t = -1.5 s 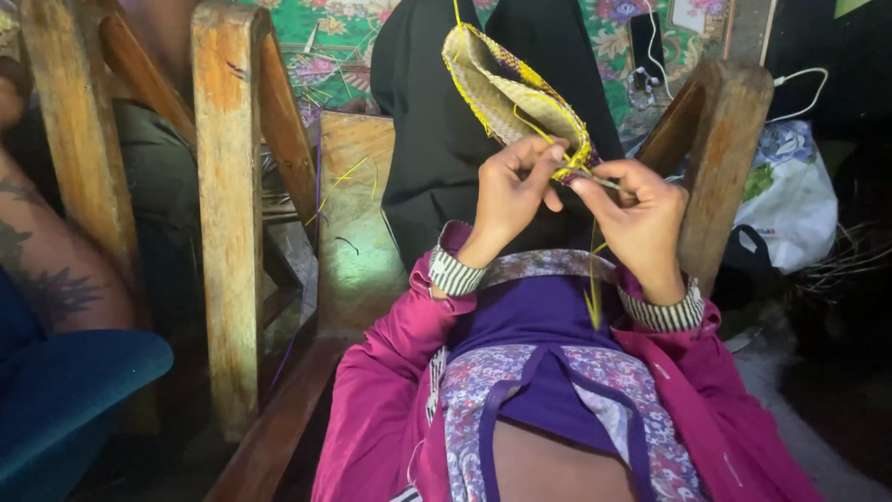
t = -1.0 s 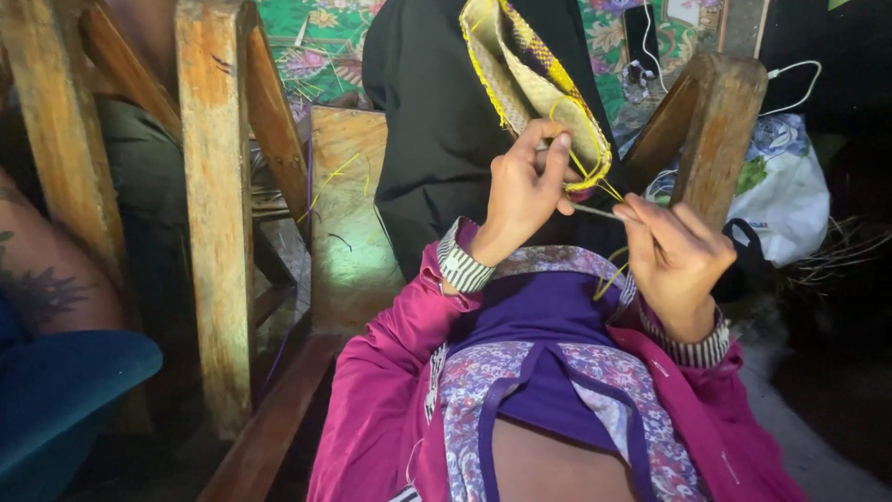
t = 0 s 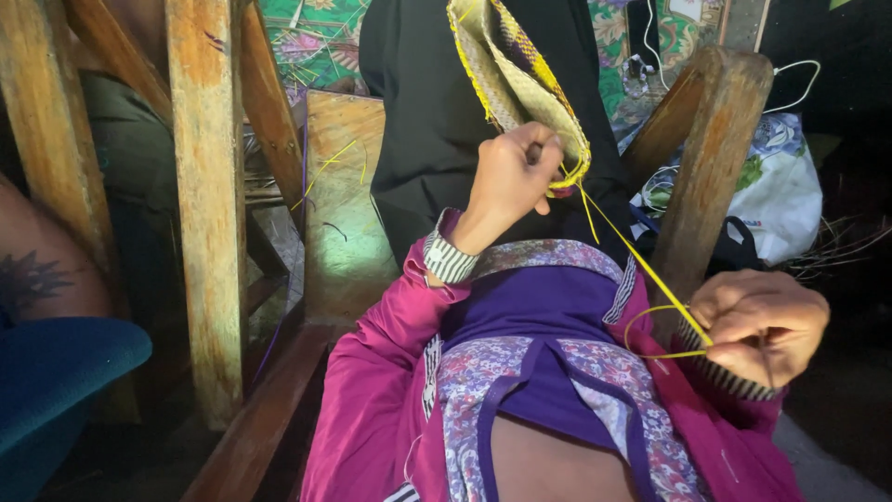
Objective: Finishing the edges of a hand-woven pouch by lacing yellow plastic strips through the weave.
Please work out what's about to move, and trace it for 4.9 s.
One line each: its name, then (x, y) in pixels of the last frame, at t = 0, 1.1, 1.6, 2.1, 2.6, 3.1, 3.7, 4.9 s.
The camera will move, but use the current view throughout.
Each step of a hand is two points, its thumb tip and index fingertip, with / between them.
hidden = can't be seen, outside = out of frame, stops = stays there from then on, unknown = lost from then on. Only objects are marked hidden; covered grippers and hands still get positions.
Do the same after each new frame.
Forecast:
checkered woven pouch: (519, 81) (520, 84) (521, 83) (507, 84) (523, 87) (523, 83) (537, 86) (527, 83)
long yellow plastic strip: (655, 276) (575, 260) (573, 265) (566, 260) (576, 262) (577, 262) (578, 255) (541, 259)
metal lacing needle: (765, 360) hidden (604, 142) (579, 156) hidden hidden hidden hidden
left hand: (556, 150)/(560, 160) (535, 141)/(544, 150) (551, 187)/(568, 172) (540, 173)/(533, 181) (559, 153)/(560, 153) (548, 169)/(551, 129) (554, 158)/(559, 177) (548, 170)/(556, 166)
right hand: (706, 354)/(716, 345) (569, 182)/(562, 181) (596, 167)/(568, 174) (573, 175)/(551, 180) (578, 179)/(569, 183) (571, 178)/(571, 178) (584, 171)/(584, 167) (563, 173)/(563, 160)

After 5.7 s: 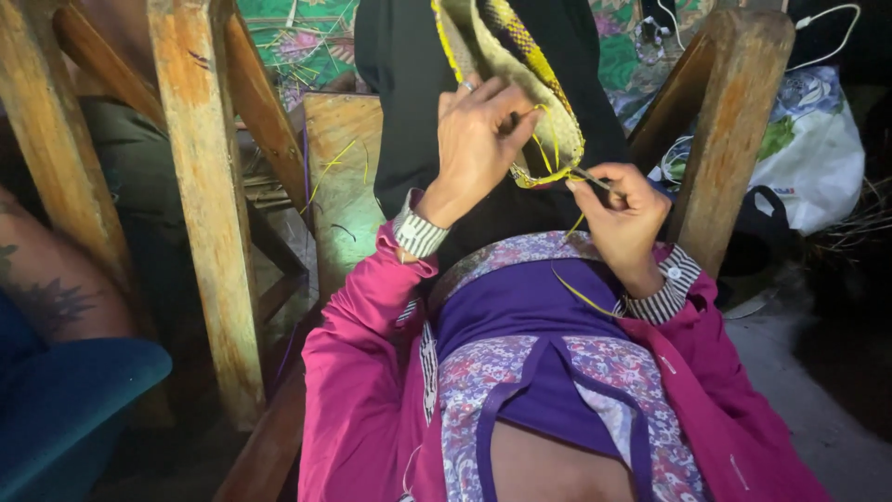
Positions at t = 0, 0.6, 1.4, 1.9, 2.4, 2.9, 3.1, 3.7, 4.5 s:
checkered woven pouch: (513, 67) (512, 69) (512, 64) (518, 70) (521, 64) (514, 61) (513, 71) (523, 69) (508, 85)
long yellow plastic strip: (560, 272) (563, 263) (559, 278) (560, 267) (556, 269) (569, 260) (567, 261) (596, 267) (650, 217)
metal lacing needle: (594, 180) (610, 164) (558, 199) (579, 218) (604, 201) (563, 160) (563, 163) hidden hidden
left hand: (535, 116)/(522, 120) (523, 120)/(524, 111) (540, 110)/(534, 110) (541, 143)/(527, 143) (556, 113)/(554, 119) (558, 112)/(567, 98) (523, 119)/(528, 101) (510, 139)/(540, 107) (561, 191)/(567, 188)
right hand: (576, 183)/(591, 179) (601, 180)/(606, 175) (577, 194)/(582, 191) (604, 224)/(612, 231) (610, 213)/(610, 197) (572, 154)/(570, 139) (570, 165)/(570, 159) (585, 173)/(570, 175) (575, 140)/(582, 162)

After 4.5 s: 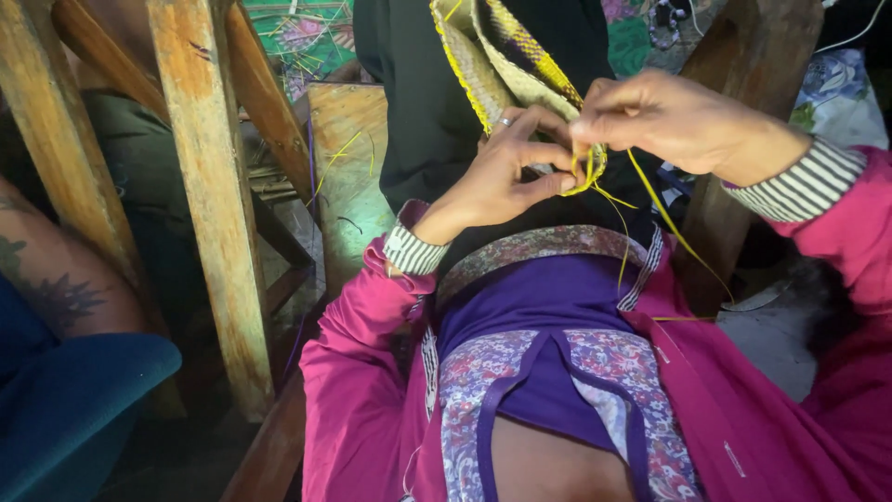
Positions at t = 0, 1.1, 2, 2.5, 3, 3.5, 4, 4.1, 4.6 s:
checkered woven pouch: (513, 77) (517, 80) (537, 64) (537, 64) (539, 60) (535, 65) (536, 65) stops
long yellow plastic strip: (662, 212) (660, 223) (624, 213) (660, 188) (610, 268) (602, 272) (661, 283) (656, 281) (634, 284)
metal lacing needle: hidden (628, 144) (641, 262) (628, 241) (614, 217) (614, 211) hidden hidden hidden
left hand: (569, 186)/(575, 182) (568, 160)/(563, 151) (581, 130)/(580, 131) (568, 155)/(578, 145) (583, 145)/(590, 138) (580, 154)/(585, 149) (576, 182)/(575, 177) (573, 176)/(575, 170) (574, 157)/(583, 158)
right hand: (583, 133)/(591, 155) (624, 145)/(610, 149) (629, 234)/(642, 252) (664, 215)/(662, 206) (607, 174)/(608, 169) (602, 179)/(608, 180) (607, 213)/(615, 220) (603, 207)/(604, 211) (588, 180)/(606, 190)

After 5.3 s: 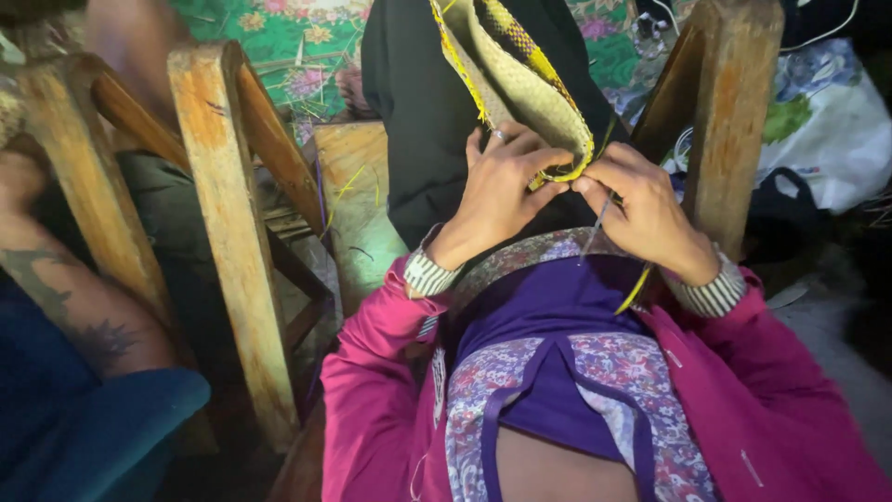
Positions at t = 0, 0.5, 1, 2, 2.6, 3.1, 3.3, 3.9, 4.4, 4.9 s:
checkered woven pouch: (516, 81) (496, 73) (503, 72) (475, 18) (459, 10) (461, 28) (468, 43) stops
long yellow plastic strip: (636, 287) (660, 289) (651, 295) (524, 158) (493, 197) (649, 304) (605, 257) (550, 223) (534, 248) (551, 280)
metal lacing needle: (596, 226) (651, 229) hidden hidden hidden hidden hidden hidden hidden hidden
left hand: (564, 190)/(567, 163) (555, 174)/(557, 161) (571, 163)/(576, 150) (509, 87)/(501, 68) (519, 100)/(517, 73) (509, 122)/(501, 99) (494, 166)/(483, 139) (557, 227)/(553, 214) (538, 185)/(535, 176) (574, 224)/(574, 221)
right hand: (576, 181)/(581, 190) (601, 202)/(591, 203) (599, 194)/(602, 214) (596, 201)/(566, 170) (528, 131)/(526, 139) (726, 426)/(732, 432) (633, 287)/(637, 284) (571, 246)/(576, 244) (612, 295)/(611, 300) (561, 171)/(551, 165)

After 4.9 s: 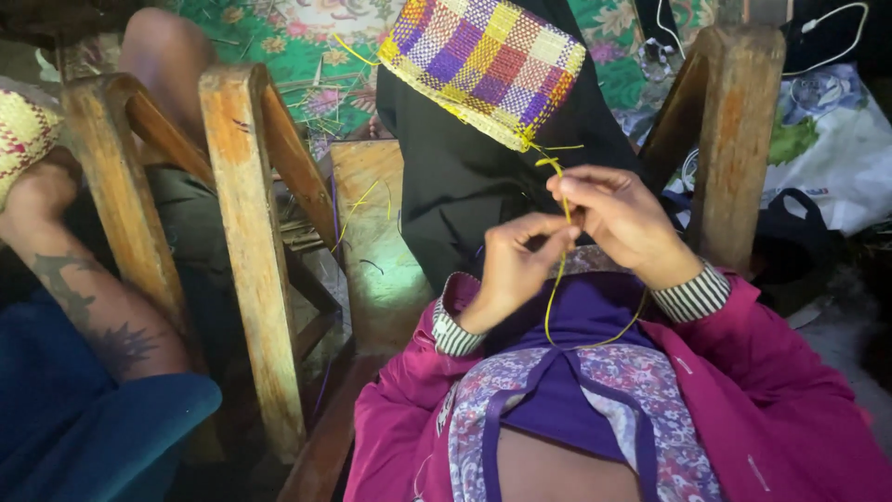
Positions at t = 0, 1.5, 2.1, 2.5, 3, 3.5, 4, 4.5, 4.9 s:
checkered woven pouch: (484, 64) (484, 64) (484, 64) (475, 74) (481, 92) (496, 90) (489, 96) (507, 92) (501, 97)
long yellow plastic strip: (555, 286) (608, 228) (603, 256) (623, 300) (544, 273) (635, 261) (624, 255) (615, 255) (648, 240)
metal lacing needle: hidden (541, 130) (585, 131) (625, 133) (582, 147) (641, 63) (630, 54) (638, 59) (618, 130)
left hand: (576, 233)/(576, 229) (547, 161)/(541, 153) (597, 163)/(596, 156) (530, 157)/(510, 144) (517, 157)/(512, 141) (566, 174)/(563, 156) (567, 173)/(562, 158) (582, 185)/(580, 172) (581, 187)/(587, 159)
right hand: (564, 183)/(555, 178) (567, 171)/(551, 158) (690, 125)/(705, 110) (651, 202)/(643, 186) (585, 179)/(576, 176) (624, 116)/(619, 108) (616, 99)/(610, 90) (623, 109)/(619, 101) (837, 289)/(848, 277)

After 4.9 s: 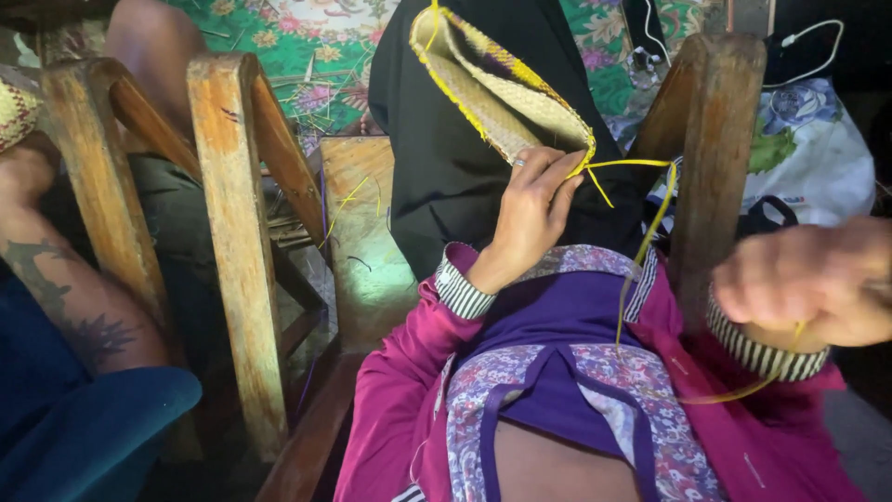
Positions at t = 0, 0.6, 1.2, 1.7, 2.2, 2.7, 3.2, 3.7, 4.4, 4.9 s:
checkered woven pouch: (502, 92) (496, 100) (500, 109) (514, 119) (499, 89) (483, 90) (489, 96) (488, 100) (471, 110) (489, 99)
long yellow plastic strip: (648, 237) (669, 210) (659, 192) (670, 190) (585, 269) (614, 211) (595, 124) (571, 227) (552, 153) (514, 235)
metal lacing needle: (616, 129) (592, 198) (584, 183) (597, 189) hidden hidden hidden hidden hidden hidden
left hand: (577, 185)/(584, 157) (584, 166)/(591, 134) (575, 168)/(584, 132) (586, 176)/(594, 140) (557, 189)/(583, 150) (510, 184)/(535, 158) (528, 207)/(533, 170) (524, 196)/(524, 177) (511, 212)/(506, 192) (484, 195)/(475, 182)
right hand: (829, 286)/(843, 274) (599, 241)/(591, 232) (588, 213)/(576, 203) (601, 226)/(586, 204) (614, 258)/(602, 228) (567, 132)/(566, 128) outside (556, 173)/(548, 163) (648, 83)/(625, 52) (525, 165)/(511, 152)

